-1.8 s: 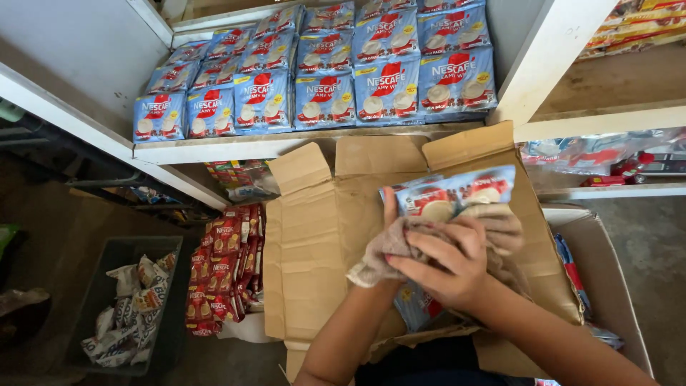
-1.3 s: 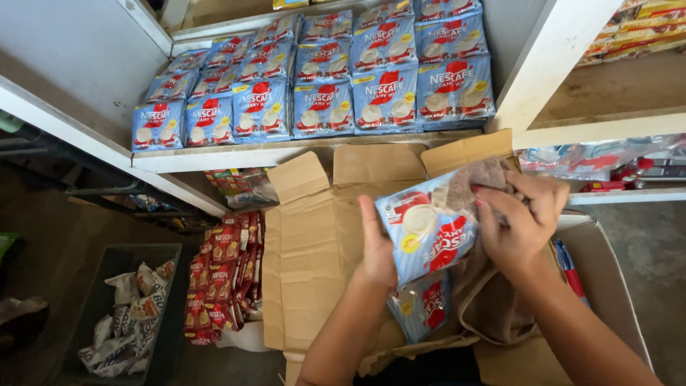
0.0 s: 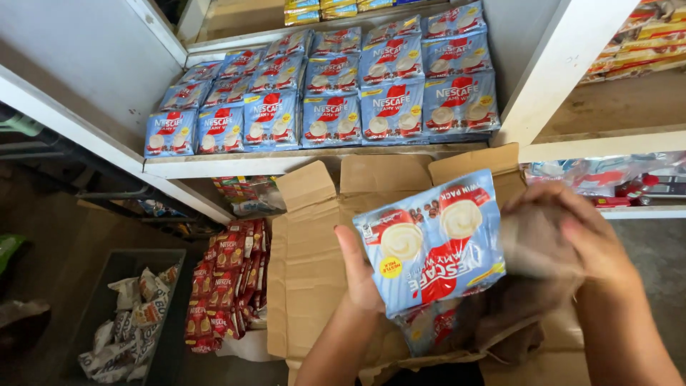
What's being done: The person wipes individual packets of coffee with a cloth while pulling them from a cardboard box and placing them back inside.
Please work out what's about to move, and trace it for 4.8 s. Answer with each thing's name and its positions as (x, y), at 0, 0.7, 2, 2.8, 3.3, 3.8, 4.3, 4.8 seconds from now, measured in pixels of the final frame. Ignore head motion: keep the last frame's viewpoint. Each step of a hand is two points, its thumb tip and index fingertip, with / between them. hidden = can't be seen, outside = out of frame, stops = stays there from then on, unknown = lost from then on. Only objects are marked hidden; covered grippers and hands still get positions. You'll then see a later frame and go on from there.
light blue Nescafe sachet strip: (431, 244) (450, 242) (447, 223) (445, 229) (446, 278) (452, 281) (453, 277) (453, 273)
brown cloth: (525, 273) (516, 317) (460, 269) (464, 268) (461, 255) (489, 245) (544, 252) (542, 299)
left hand: (333, 230)/(420, 208) (352, 213)/(428, 198) (408, 247)/(452, 230) (388, 234)/(453, 229) (427, 254)/(469, 247) (418, 258)/(475, 250) (400, 254)/(448, 240) (407, 250)/(448, 238)
right hand: (555, 220)/(532, 194) (515, 287)/(499, 265) (407, 309)/(410, 275) (429, 284)/(438, 274) (443, 256)/(451, 245) (484, 229)/(498, 218) (557, 227)/(577, 223) (515, 311)/(568, 292)

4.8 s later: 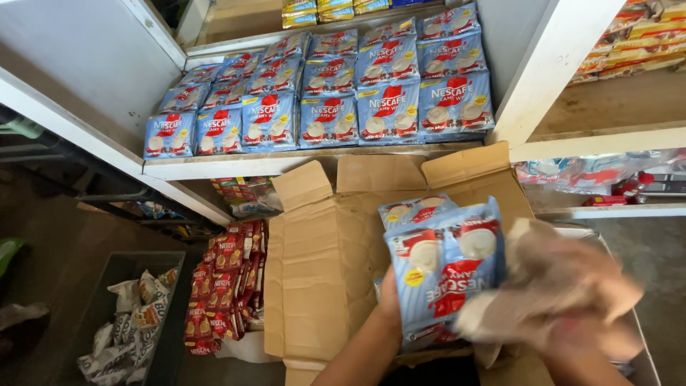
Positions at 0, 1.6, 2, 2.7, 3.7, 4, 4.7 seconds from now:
light blue Nescafe sachet strip: (446, 270) (454, 304) (426, 249) (421, 235) (457, 256) (441, 251) (461, 219)
brown cloth: (531, 295) (480, 257) (477, 255) (495, 313) (514, 298) (577, 275) (457, 255)
left hand: (400, 248)/(441, 236) (452, 261)/(476, 236) (390, 235)/(436, 213) (355, 209)/(400, 188) (401, 230)/(443, 223) (386, 227)/(428, 218) (419, 222)/(457, 201)
right hand: (504, 307)/(555, 288) (458, 259)/(453, 238) (473, 245)/(487, 224) (500, 279)/(481, 249) (540, 236)/(539, 228) (577, 247)/(578, 243) (417, 265)/(407, 242)

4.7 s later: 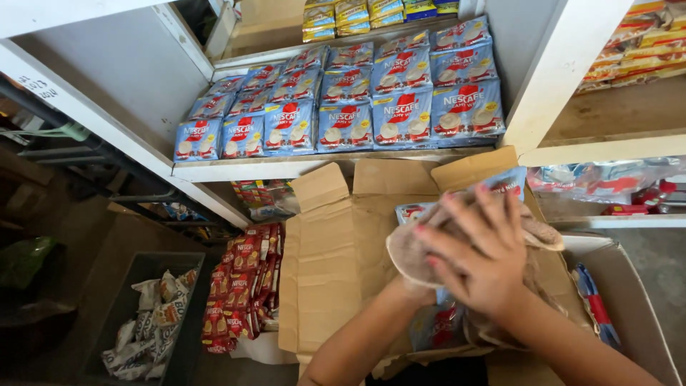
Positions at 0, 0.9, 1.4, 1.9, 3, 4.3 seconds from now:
light blue Nescafe sachet strip: (472, 214) (455, 284) (454, 202) (440, 204) (462, 216) (448, 211)
brown cloth: (466, 247) (465, 229) (455, 247) (460, 242) (461, 235) (468, 248)
left hand: (430, 217)/(468, 198) (446, 255)/(471, 240) (460, 227)/(481, 203) (424, 218)/(463, 194) (467, 254)/(469, 216) (433, 239)/(453, 220)
right hand: (427, 256)/(418, 233) (466, 230)/(478, 189) (455, 273)/(459, 230) (455, 261)/(453, 226) (449, 267)/(445, 241) (461, 273)/(462, 241)

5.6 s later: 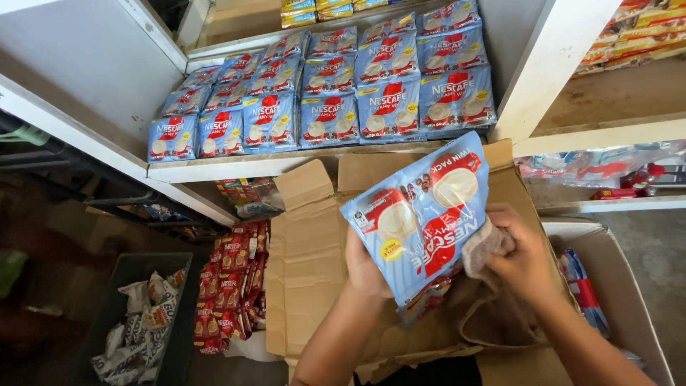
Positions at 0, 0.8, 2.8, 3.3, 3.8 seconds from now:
light blue Nescafe sachet strip: (421, 223) (463, 238) (463, 300) (448, 218) (462, 298)
brown cloth: (496, 284) (528, 285) (482, 251) (468, 261) (485, 250)
left hand: (358, 211)/(413, 188) (432, 244)/(456, 238) (483, 259)/(500, 232) (426, 232)/(457, 218) (464, 242)/(488, 233)
right hand: (479, 249)/(487, 220) (531, 247)/(555, 241) (478, 259)/(483, 225) (437, 300)/(441, 271) (476, 262)/(477, 234)

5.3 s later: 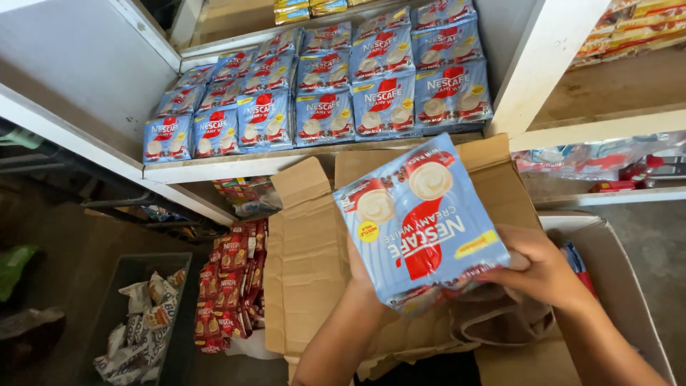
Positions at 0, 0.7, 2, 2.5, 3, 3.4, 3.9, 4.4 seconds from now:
light blue Nescafe sachet strip: (420, 223) (460, 262) (437, 227) (440, 230) (467, 243) (482, 260) (483, 265) (478, 259)
brown cloth: (504, 311) (533, 268) (443, 260) (468, 274) (517, 258) (529, 207) (515, 200) (537, 298)
left hand: (355, 204)/(403, 183) (412, 229)/(454, 221) (436, 249)/(456, 227) (460, 258)/(468, 235) (488, 331)/(489, 321) (496, 306)/(496, 297) (492, 279)/(492, 270) (489, 272)/(493, 256)
right hand: (482, 279)/(478, 244) (552, 223)/(557, 208) (436, 290)/(448, 254) (475, 294)/(475, 257) (542, 258)/(540, 230) (528, 318)/(510, 295) (520, 280)/(501, 260) (526, 312)/(503, 281)

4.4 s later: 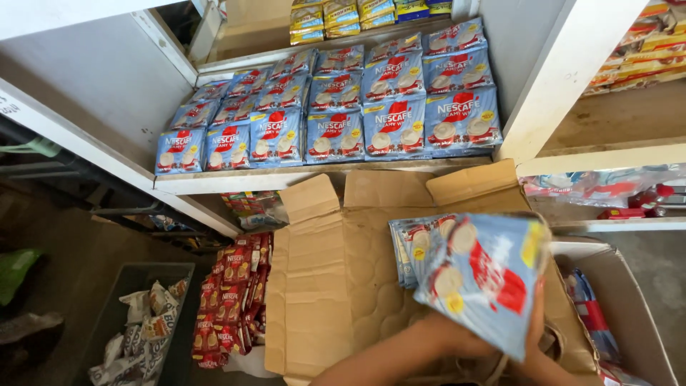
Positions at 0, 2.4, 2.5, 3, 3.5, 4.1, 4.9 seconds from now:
light blue Nescafe sachet strip: (485, 279) (469, 266) (467, 266) (452, 249) (459, 234) (464, 245) (462, 232)
brown cloth: (544, 322) (510, 297) (509, 287) (488, 301) (460, 314) (485, 284) (472, 293)
left hand: (496, 293)/(500, 277) (462, 275)/(486, 255) (459, 271)/(484, 252) (435, 249)/(478, 237) (407, 229)/(445, 220) (446, 269)/(479, 258) (419, 241)/(452, 232)
right hand: (533, 336)/(510, 302) outside/(491, 358) (482, 332)/(476, 296) (451, 340)/(462, 311) (439, 365)/(422, 360) (458, 321)/(462, 283) (432, 329)/(427, 301)

